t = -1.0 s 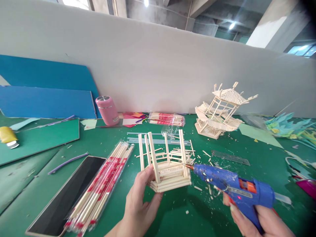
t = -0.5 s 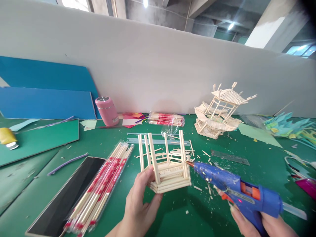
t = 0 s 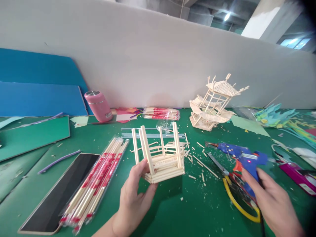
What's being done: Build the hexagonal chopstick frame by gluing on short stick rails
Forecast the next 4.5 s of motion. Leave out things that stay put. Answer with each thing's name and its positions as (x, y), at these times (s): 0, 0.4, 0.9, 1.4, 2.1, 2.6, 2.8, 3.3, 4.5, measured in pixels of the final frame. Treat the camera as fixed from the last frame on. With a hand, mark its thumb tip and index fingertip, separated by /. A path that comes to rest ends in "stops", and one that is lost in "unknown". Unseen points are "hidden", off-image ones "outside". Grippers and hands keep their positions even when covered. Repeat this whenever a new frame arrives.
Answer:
blue hot glue gun: (243, 158) (236, 169) stops
short wooden stick piece: (182, 199) (182, 199) (181, 199) (193, 195) (182, 163) (176, 159) stops
right hand: (243, 174)/(239, 168) (237, 175)/(245, 170) (185, 198)/(180, 200) (197, 199)/(194, 199) (190, 167)/(186, 166) (183, 162)/(181, 161) stops

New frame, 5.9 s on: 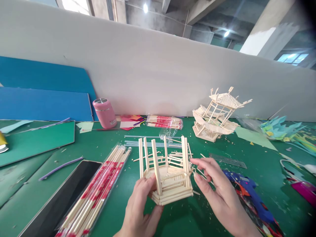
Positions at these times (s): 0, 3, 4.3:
hexagonal chopstick frame: (167, 178) hidden (171, 171)
yellow-handled scissors: (265, 231) (265, 231) (238, 197)
right hand: (198, 177)/(192, 163) (197, 164)/(188, 163) (239, 201)/(238, 196)

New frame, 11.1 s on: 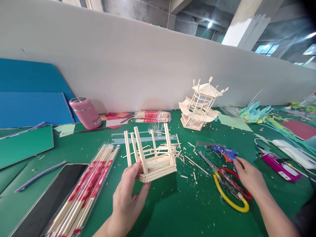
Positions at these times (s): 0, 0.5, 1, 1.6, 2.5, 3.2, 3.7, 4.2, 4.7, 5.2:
hexagonal chopstick frame: (154, 161) (152, 158) (152, 159) (152, 159) (152, 159) (154, 160) (155, 165) (154, 169) stops
short wooden stick piece: (196, 183) (196, 183) (196, 183) (196, 182) (202, 172) (198, 173) (180, 168) (153, 172) (150, 173) (149, 172)
left hand: (144, 178)/(140, 160) (144, 176)/(138, 157) (144, 176)/(137, 158) (143, 176)/(137, 158) (145, 176)/(138, 157) (143, 176)/(140, 158) (146, 181)/(145, 164) (152, 188)/(152, 168) stops
right hand: (233, 161)/(233, 159) (217, 163)/(218, 169) (201, 179)/(199, 181) (198, 182)/(200, 187) (204, 176)/(201, 174) (200, 172)/(197, 177) (186, 171)/(185, 172) (167, 175)/(163, 173) (164, 174)/(161, 173) (164, 173)/(161, 173)

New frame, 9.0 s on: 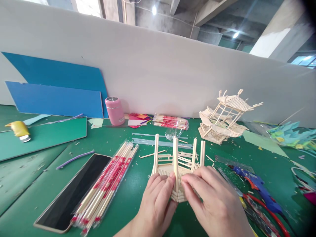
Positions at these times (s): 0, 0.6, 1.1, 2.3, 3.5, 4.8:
left hand: (172, 195)/(178, 177) (171, 193)/(176, 176) (168, 188)/(172, 172) (170, 191)/(176, 171) stops
right hand: (189, 181)/(183, 182) (195, 187)/(192, 174) (274, 197)/(270, 210) (186, 179)/(182, 176) (186, 179)/(182, 178) (199, 188)/(200, 174)

